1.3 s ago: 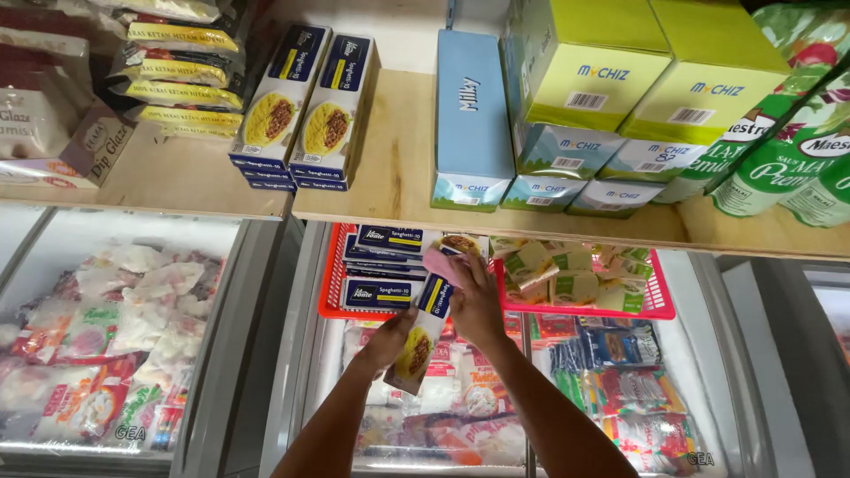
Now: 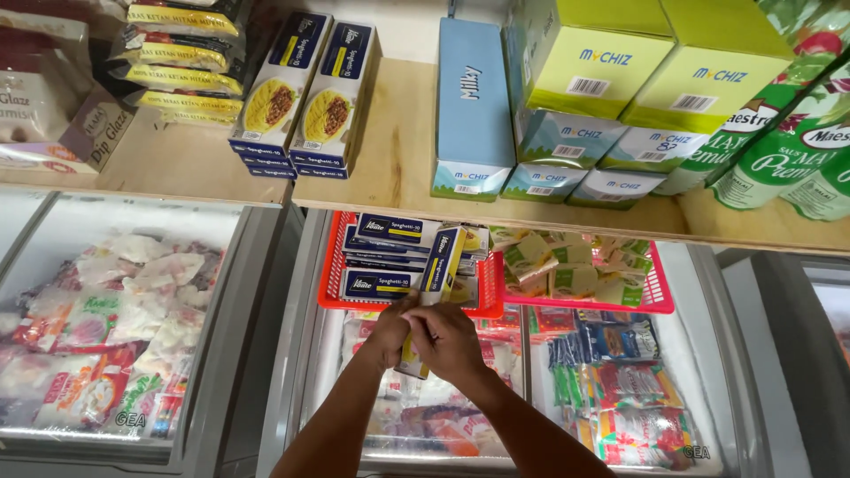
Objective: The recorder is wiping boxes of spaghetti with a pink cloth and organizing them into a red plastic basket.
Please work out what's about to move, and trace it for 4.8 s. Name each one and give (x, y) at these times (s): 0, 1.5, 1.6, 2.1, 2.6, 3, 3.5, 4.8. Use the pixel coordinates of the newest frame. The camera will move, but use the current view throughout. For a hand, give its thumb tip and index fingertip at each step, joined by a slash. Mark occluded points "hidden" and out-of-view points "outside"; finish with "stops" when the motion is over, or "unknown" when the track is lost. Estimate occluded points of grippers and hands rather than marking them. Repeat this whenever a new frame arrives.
pink cloth: (422, 323) (452, 280) (430, 302) (435, 345) (423, 356) (415, 336) (393, 296) (355, 213)
blue and white spaghetti box: (433, 292) (421, 305) (414, 300) (404, 307) (403, 297) (382, 238) (374, 182) (336, 65)
left hand: (413, 292)/(430, 296) (414, 296)/(429, 295) (415, 290)/(430, 284) (412, 297)/(417, 295) (395, 269)/(413, 280) (359, 194)/(385, 212) (332, 149)/(361, 151) (320, 145)/(306, 103)
right hand: (411, 322)/(411, 315) (456, 284)/(454, 277) (431, 314)/(429, 305) (442, 299)/(420, 302) (425, 302)/(403, 299) (418, 300)/(392, 298) (388, 243)/(376, 256) (338, 157)/(339, 105)

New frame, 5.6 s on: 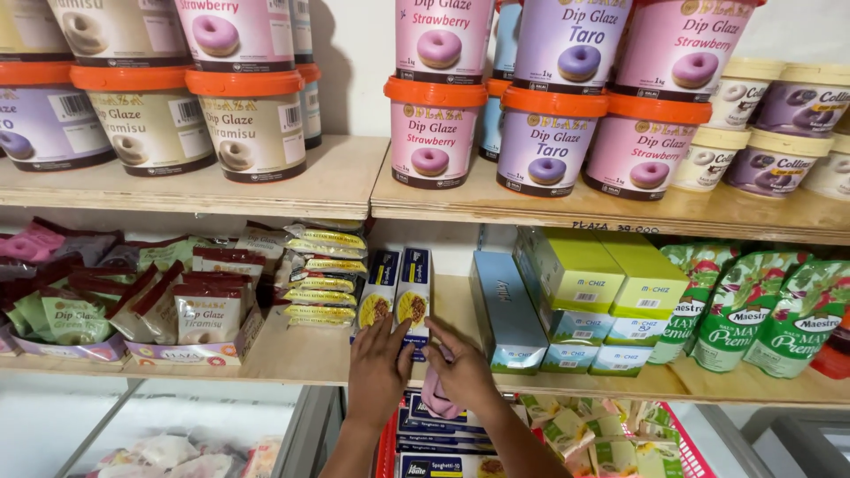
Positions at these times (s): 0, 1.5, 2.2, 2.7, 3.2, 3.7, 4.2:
pink cloth: (437, 394) (454, 461) outside outside outside outside outside
blue and white spaghetti box: (452, 467) (452, 467) (470, 467) (475, 466) (497, 452) (457, 457) (467, 460)
left hand: (411, 346)/(406, 319) (443, 437)/(439, 414) outside/(422, 449) (426, 454)/(411, 443) (455, 442)/(478, 430) (397, 436)/(417, 432) (378, 456)/(410, 439)
right hand: (426, 350)/(427, 318) (446, 429)/(444, 419) (498, 470)/(516, 453) (501, 475)/(535, 474) outside/(469, 447) outside/(499, 460) (529, 447)/(496, 464)

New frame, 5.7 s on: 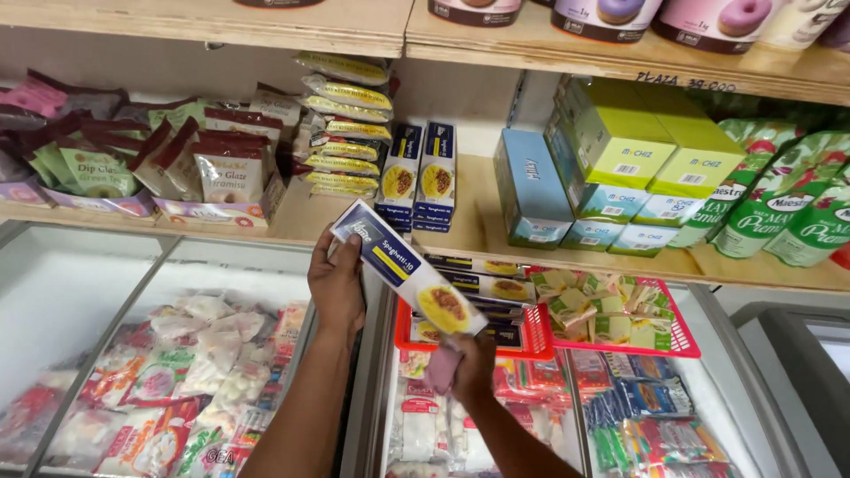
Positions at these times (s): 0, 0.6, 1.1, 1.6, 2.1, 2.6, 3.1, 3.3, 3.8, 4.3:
pink cloth: (442, 368) (412, 333) (390, 273) (401, 288) (433, 326) (454, 352) (485, 358) (488, 360) (495, 363) (533, 323)
blue and white spaghetti box: (406, 272) (424, 212) (400, 183) (400, 173) (401, 167) (402, 173) stops
blue and white spaghetti box: (481, 285) (481, 285) (481, 285) (481, 285) (481, 285) (481, 285) (481, 285) (481, 285) (483, 301) (487, 315)
left hand: (352, 241)/(340, 225) (415, 212)/(400, 184) (384, 222)/(386, 194) (386, 215)/(386, 192) (387, 207)/(385, 186) (400, 201)/(385, 193) (434, 266)/(410, 248) (461, 312)/(458, 293) (478, 332)/(462, 293) (465, 338)/(450, 310)
right hand: (460, 335)/(451, 325) (414, 279)/(403, 292) (403, 210)/(386, 225) (399, 241)/(393, 260) (433, 286)/(424, 299) (457, 316)/(451, 324) (487, 327)/(482, 331) (494, 337)/(492, 340) (496, 352)/(499, 349) (543, 319)/(548, 311)

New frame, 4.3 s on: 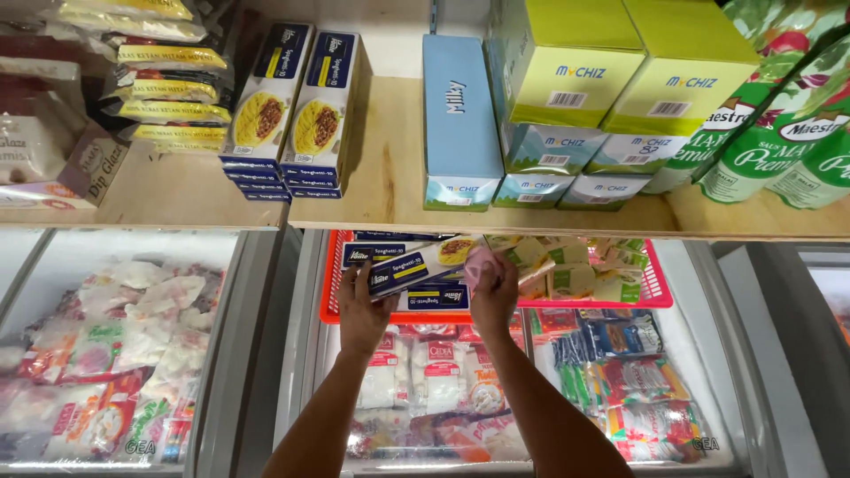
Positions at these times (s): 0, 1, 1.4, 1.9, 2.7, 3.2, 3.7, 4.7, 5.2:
pink cloth: (479, 268) (452, 284) (456, 299) (437, 297) (409, 311) (391, 320) (369, 265) (288, 127) (284, 145)
blue and white spaghetti box: (422, 264) (422, 301) (428, 305) (426, 299) (398, 278) (373, 264) (372, 138) (254, 93) (254, 75)
left hand: (397, 294)/(375, 264) (368, 313)/(385, 303) (363, 298)/(386, 296) (363, 296)/(384, 294) (386, 266)/(375, 261) (355, 230)/(358, 203) (293, 223)/(289, 167) (247, 184)/(222, 128) (247, 162)/(221, 126)
right hand: (490, 263)/(498, 251) (453, 282)/(442, 266) (458, 299)/(450, 285) (433, 309)/(421, 300) (427, 307)/(438, 275) (366, 318)/(365, 301) (340, 249)/(338, 220) (256, 105)/(267, 133) (266, 147)/(269, 111)

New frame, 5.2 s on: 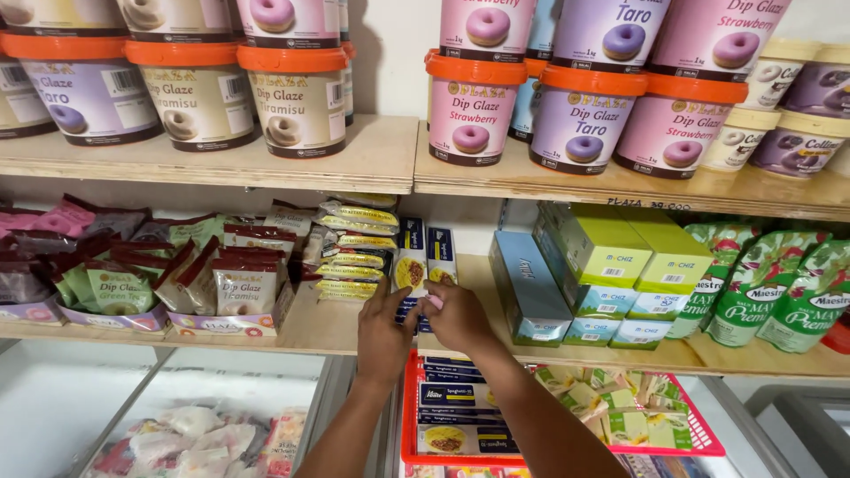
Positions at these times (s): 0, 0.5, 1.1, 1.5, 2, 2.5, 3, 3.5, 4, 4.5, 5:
pink cloth: (433, 303) (432, 305) (471, 382) (514, 451) (523, 462) (529, 465) (551, 467) (542, 459) (532, 450) (530, 458) outside
blue and white spaghetti box: (410, 263) (409, 259) (423, 303) stops
blue and white spaghetti box: (473, 439) (473, 439) (473, 439) (473, 439) (490, 450) (490, 462) (490, 463) (497, 456) (495, 477) (501, 472) (498, 461)
left hand: (419, 310)/(407, 289) (412, 307)/(402, 285) (426, 369)/(421, 350) (480, 459)/(481, 439) (489, 463)/(465, 438) (466, 460)/(435, 453) (464, 465)/(422, 441) (463, 440)/(451, 448) (451, 477)/(466, 474) outside (452, 461)/(473, 469)
right hand: (424, 303)/(425, 282) (420, 304)/(422, 282) (455, 372)/(456, 361) (504, 446)/(507, 437) (511, 460)/(517, 450) (520, 465)/(529, 449) (553, 457)/(551, 448) (541, 468)/(541, 451) (535, 443)/(532, 429) (537, 463)/(527, 447) outside

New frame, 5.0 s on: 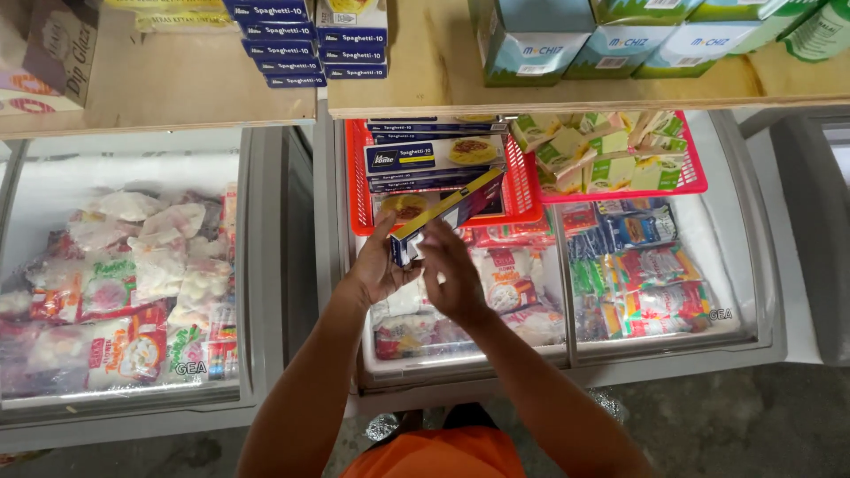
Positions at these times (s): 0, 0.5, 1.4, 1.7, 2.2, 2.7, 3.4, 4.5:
pink cloth: (433, 246) hidden hidden hidden (398, 236) (377, 176) (395, 106) (404, 103)
blue and white spaghetti box: (448, 216) (450, 239) (459, 220) (450, 136) (370, 20) outside outside outside
left hand: (393, 220)/(420, 224) (440, 272)/(446, 271) (441, 262)/(445, 240) (432, 196)/(440, 149) (373, 98)/(335, 27) (373, 100)/outside (315, 28)/outside outside
right hand: (425, 263)/(416, 249) (470, 220)/(484, 216) (462, 262)/(457, 238) (444, 244)/(442, 226) (424, 157)/(394, 153) (414, 49)/(387, 80) (353, 14)/outside outside

